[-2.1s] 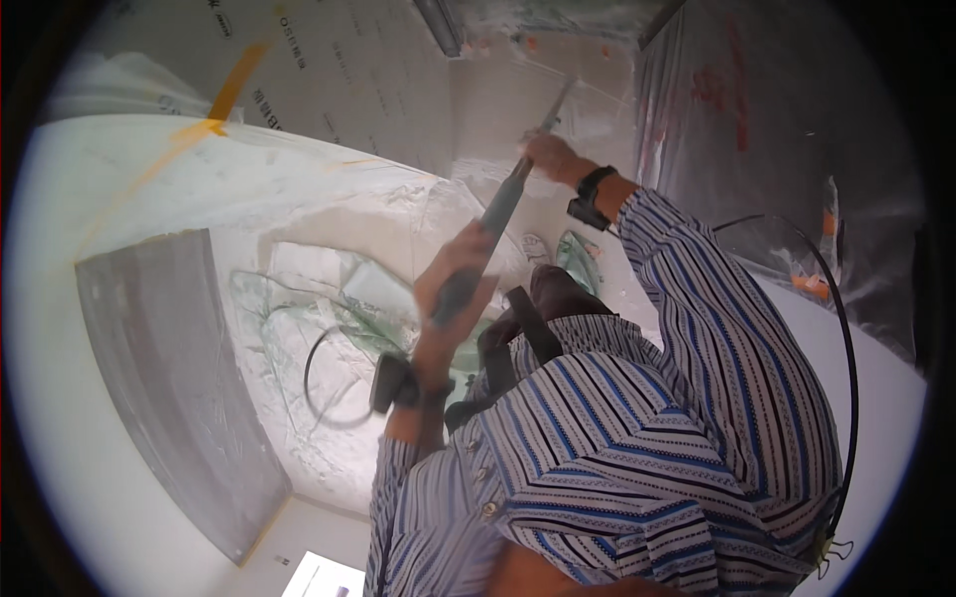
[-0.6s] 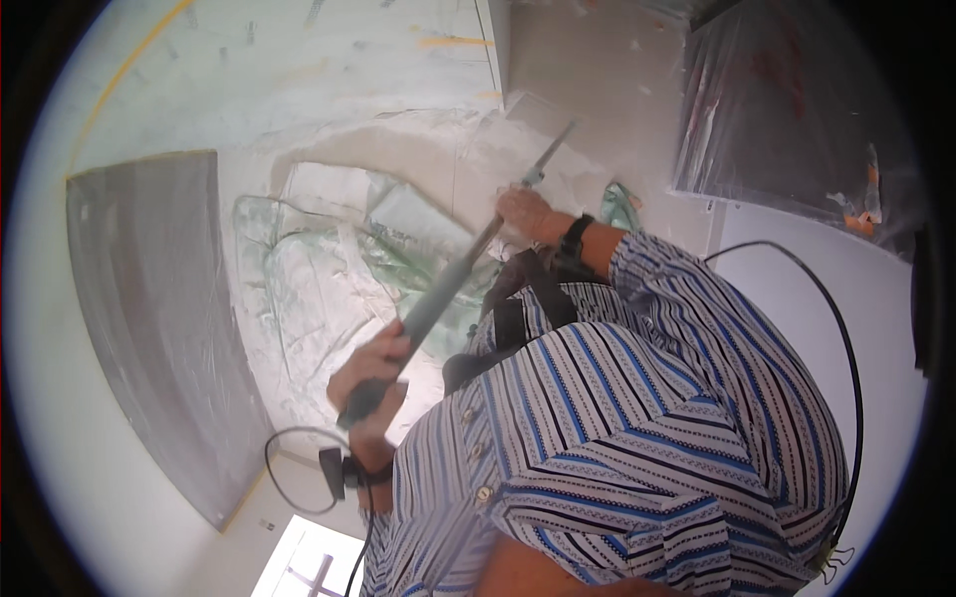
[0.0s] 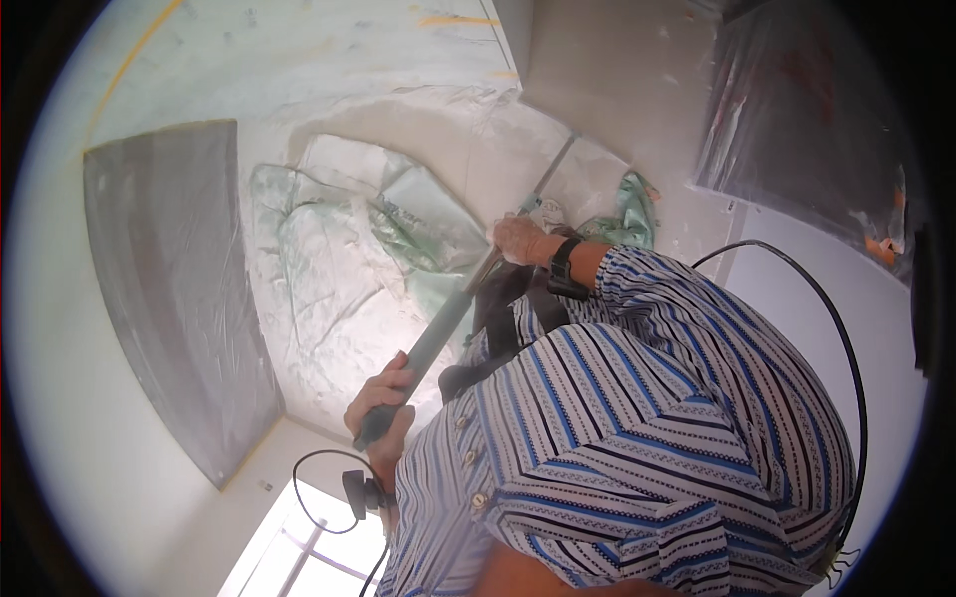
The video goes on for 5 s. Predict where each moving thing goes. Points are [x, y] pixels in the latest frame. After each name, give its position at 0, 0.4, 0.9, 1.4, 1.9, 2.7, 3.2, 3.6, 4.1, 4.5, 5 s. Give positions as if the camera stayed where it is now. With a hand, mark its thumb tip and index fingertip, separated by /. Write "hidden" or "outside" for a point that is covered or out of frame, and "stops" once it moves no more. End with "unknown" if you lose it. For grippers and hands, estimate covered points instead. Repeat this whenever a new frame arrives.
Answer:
long-handled mop with gray-green grip: [491, 258] [462, 266] [361, 258] [400, 284] [338, 269] [403, 261] [456, 209] [421, 275] [409, 293] [373, 354] [371, 353]
left hand: [411, 407]/[401, 399] [394, 407]/[382, 398] [318, 359]/[310, 354] [332, 424]/[319, 420] [289, 355]/[282, 349] [367, 412]/[353, 409] [403, 346]/[390, 337] [351, 412]/[341, 407] [365, 413]/[354, 407] [349, 486]/[336, 483] [332, 472]/[319, 467]
right hand: [505, 246]/[502, 245] [480, 253]/[477, 252] [390, 238]/[391, 236] [429, 265]/[428, 262] [374, 254]/[374, 252] [434, 231]/[430, 228] [480, 195]/[479, 193] [459, 248]/[453, 247] [448, 258]/[442, 255] [413, 297]/[406, 297] [416, 314]/[408, 313]

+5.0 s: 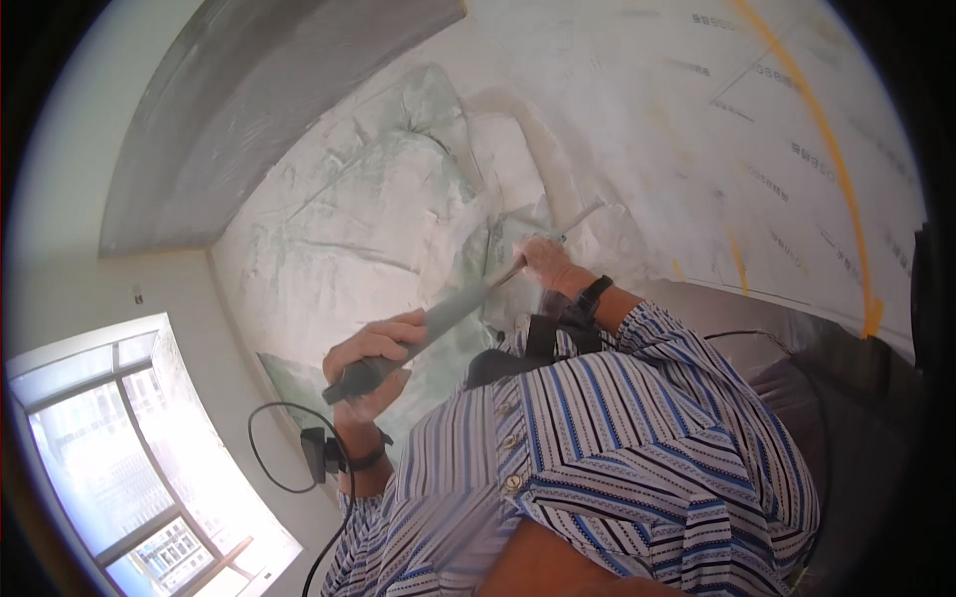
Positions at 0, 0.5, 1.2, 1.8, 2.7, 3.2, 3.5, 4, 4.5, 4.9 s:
long-handled mop with gray-green grip: [514, 270] [466, 290] [318, 263] [273, 258] outside outside outside outside [250, 6] outside
left hand: [410, 372]/[404, 355] [372, 381]/[364, 363] [219, 324]/[213, 312] [192, 342]/[185, 330] outside outside outside [258, 2]/outside [189, 27]/[187, 20] outside
right hand: [525, 265]/[521, 258] [491, 285]/[488, 280] [367, 261]/[367, 258] [328, 251]/[324, 246] outside outside outside [320, 7]/[321, 5] [277, 24]/[276, 21] outside

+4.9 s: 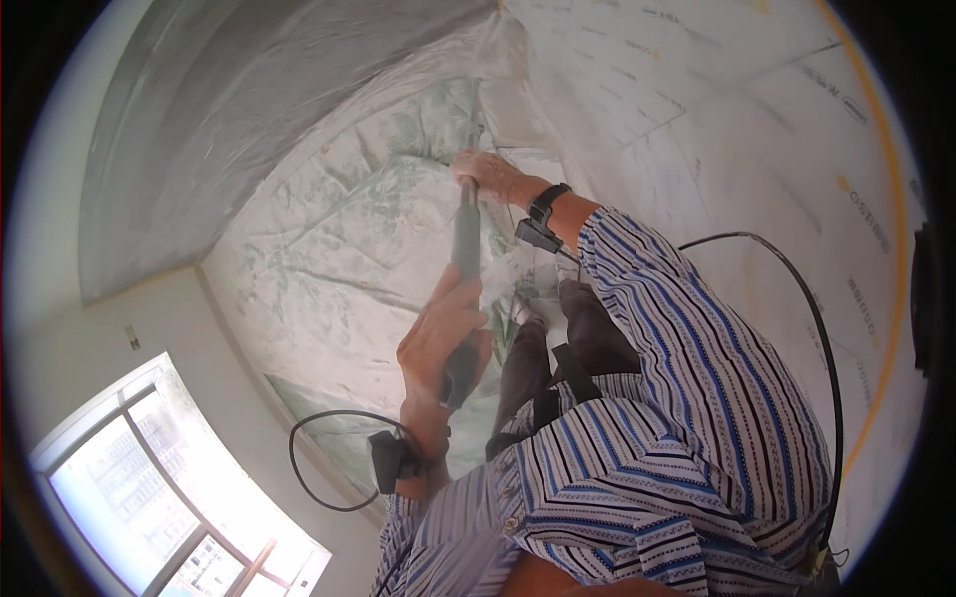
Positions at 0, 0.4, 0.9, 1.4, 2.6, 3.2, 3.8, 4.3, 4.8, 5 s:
long-handled mop with gray-green grip: [468, 191] [512, 207] [632, 268] [751, 448] [827, 555] [771, 514] [711, 473] [702, 451] [687, 453] [684, 456]
left hand: [482, 330]/[479, 320] [512, 388]/[505, 389] [634, 439]/[646, 445] [713, 549]/[723, 552] [782, 596]/outside [733, 565]/[740, 567] [691, 530]/[695, 530] [689, 508]/[693, 507] [679, 506]/[681, 507] [678, 510]/[679, 512]
right hand: [462, 184]/[464, 179] [496, 188]/[500, 186] [582, 215]/[587, 215] [717, 384]/[722, 383] [837, 511]/[839, 513] [764, 475]/[768, 480] [696, 439]/[700, 442] [685, 425]/[687, 424] [669, 428]/[671, 428] [664, 434]/[666, 433]

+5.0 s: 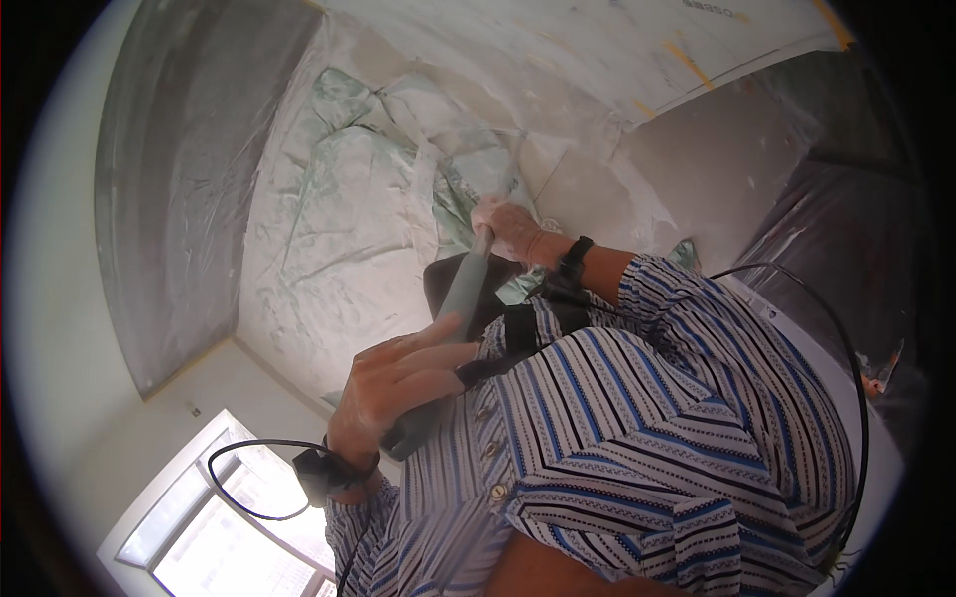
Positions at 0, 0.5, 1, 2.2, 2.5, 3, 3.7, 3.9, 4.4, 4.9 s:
long-handled mop with gray-green grip: [482, 239] [535, 208] [505, 213] [193, 147] [238, 46] [256, 25] [370, 151] [381, 163] [414, 194] [432, 244]
left hand: [460, 388]/[446, 389] [527, 371]/[513, 383] [500, 367]/[492, 371] [162, 288]/[134, 280] [254, 272]/[205, 269] outside [392, 215]/[386, 212] [397, 236]/[390, 236] [416, 303]/[408, 299] [423, 395]/[412, 383]
right hand: [486, 237]/[483, 231] [518, 200]/[520, 195] [497, 209]/[496, 203] [250, 134]/[247, 130] [283, 49]/[281, 43] [316, 44]/[306, 36] [376, 147]/[377, 144] [389, 160]/[390, 156] [426, 189]/[427, 185] [450, 234]/[448, 230]

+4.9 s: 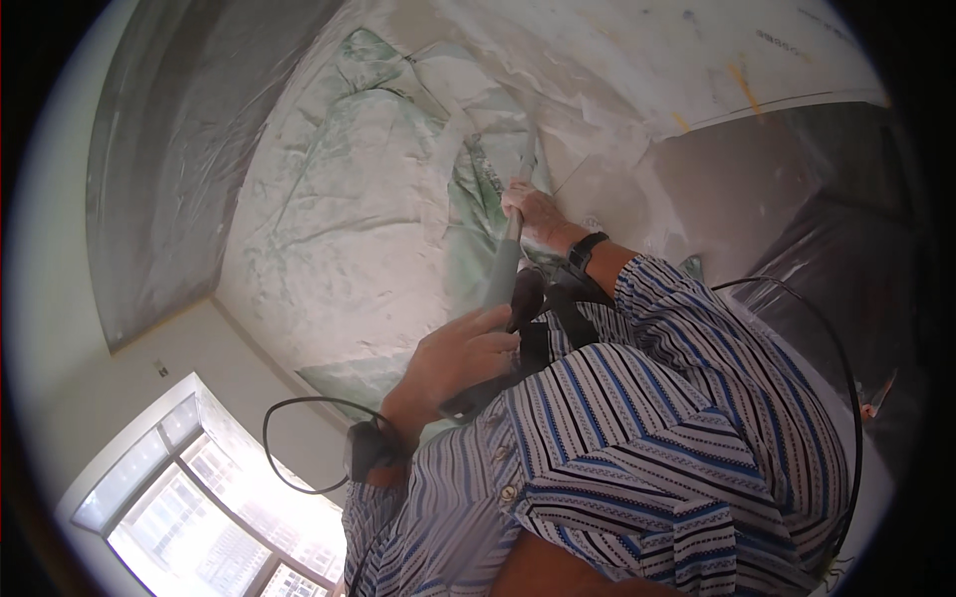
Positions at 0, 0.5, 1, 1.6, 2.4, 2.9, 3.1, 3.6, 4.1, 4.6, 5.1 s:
long-handled mop with gray-green grip: [514, 222] [574, 423] outside [420, 136] [343, 209] [315, 188] [325, 198] [379, 247] [327, 204] [351, 236] [335, 226]
left hand: [508, 376]/[501, 363] outside unknown
right hand: [512, 212]/[512, 209] [562, 346]/[562, 337] [523, 552]/[508, 556] [428, 126]/[424, 125] [369, 193]/[368, 191] [343, 167]/[340, 164] [344, 176]/[338, 176] [402, 227]/[400, 227] [349, 184]/[346, 184] [372, 217]/[374, 217] [364, 205]/[363, 204]

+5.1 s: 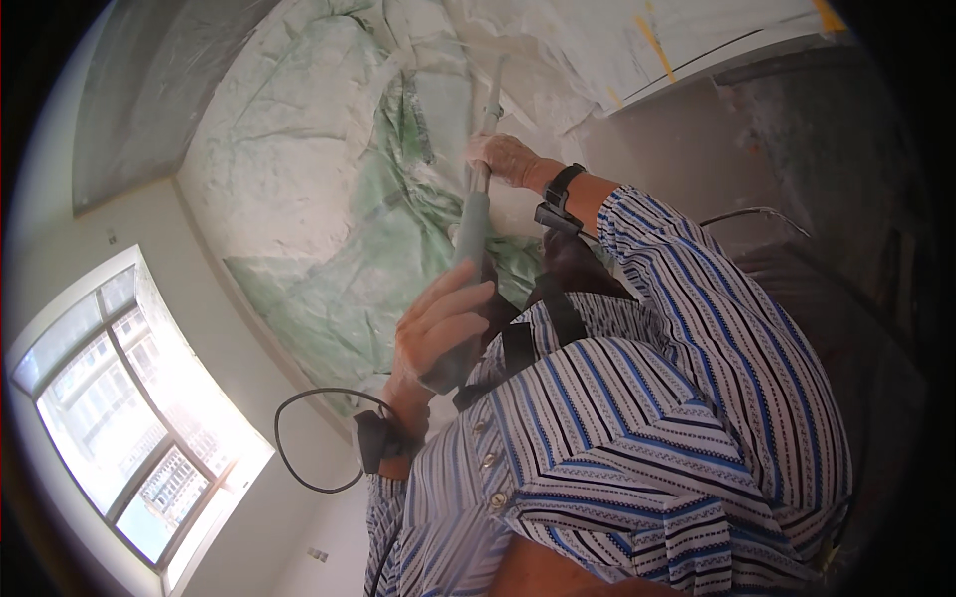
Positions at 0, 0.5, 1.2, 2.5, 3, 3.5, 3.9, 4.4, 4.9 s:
long-handled mop with gray-green grip: [480, 176] [497, 153] [496, 162] [543, 240] [449, 230] [396, 209] [460, 146] [404, 30] [433, 209]
left hand: [478, 323]/[473, 326] [506, 304]/[506, 310] [500, 262]/[497, 260] [545, 357]/[540, 348] [412, 356]/[406, 364] [377, 340]/[366, 344] [428, 336]/[414, 343] [317, 148]/[293, 138] [396, 350]/[382, 351]
right hand: [479, 165]/[479, 163] [489, 140]/[488, 140] [497, 158]/[496, 158] [528, 232]/[532, 231] [459, 215]/[460, 213] [410, 202]/[406, 198] [459, 136]/[457, 135] [428, 46]/[424, 43] [449, 201]/[447, 199]

